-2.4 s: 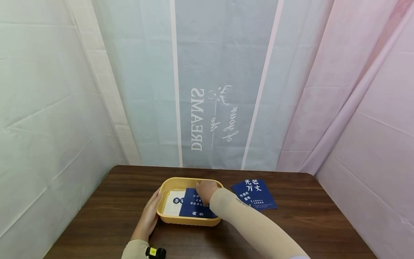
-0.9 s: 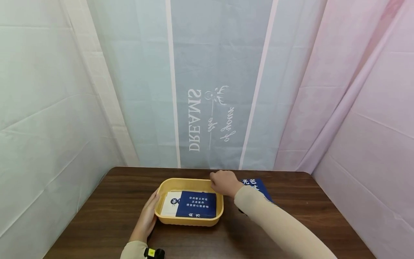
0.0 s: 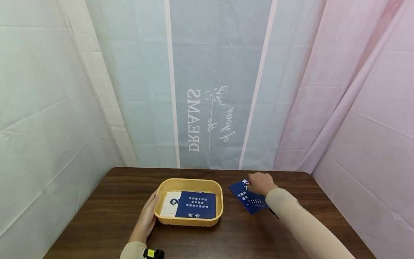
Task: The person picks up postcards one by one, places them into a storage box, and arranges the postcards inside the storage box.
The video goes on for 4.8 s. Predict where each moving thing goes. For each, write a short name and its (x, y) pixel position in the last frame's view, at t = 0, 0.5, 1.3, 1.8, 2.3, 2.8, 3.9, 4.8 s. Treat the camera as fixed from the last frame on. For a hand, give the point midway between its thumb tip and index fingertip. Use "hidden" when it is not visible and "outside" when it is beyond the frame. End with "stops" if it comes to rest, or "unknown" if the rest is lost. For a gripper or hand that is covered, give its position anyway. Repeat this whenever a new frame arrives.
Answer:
blue postcard with four large white characters: (256, 196) (257, 194) (257, 194) (256, 193) (256, 191) (256, 185) (222, 181) (186, 201)
right hand: (254, 188) (268, 190) (267, 194) (267, 194) (270, 184) (269, 179) (229, 170) (191, 190)

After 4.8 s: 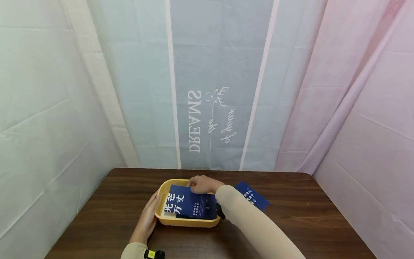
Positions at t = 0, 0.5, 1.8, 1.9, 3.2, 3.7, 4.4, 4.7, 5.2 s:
blue postcard with four large white characters: (186, 203) (184, 206) (181, 221) stops
blue postcard with short white quotation: (251, 196) (251, 196) (251, 196) (251, 196) (251, 196) (251, 196) (251, 196) (247, 210) (247, 209)
right hand: (191, 191) (187, 199) (185, 209) (185, 209) (204, 196) (228, 193) (251, 198) (258, 201) (260, 203)

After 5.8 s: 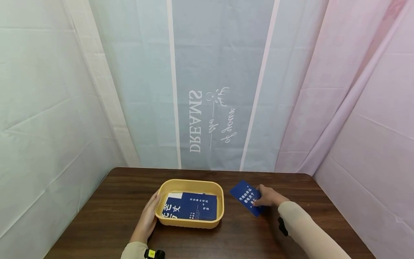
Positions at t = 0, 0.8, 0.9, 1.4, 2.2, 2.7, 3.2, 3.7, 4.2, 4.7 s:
blue postcard with short white quotation: (249, 198) (249, 183) (248, 182) (234, 181) (201, 189) (189, 199) (182, 201) (182, 204) (181, 205) hidden
right hand: (260, 199) (263, 179) (262, 178) (246, 173) (211, 178) (195, 189) (191, 194) (190, 195) (191, 198) unknown

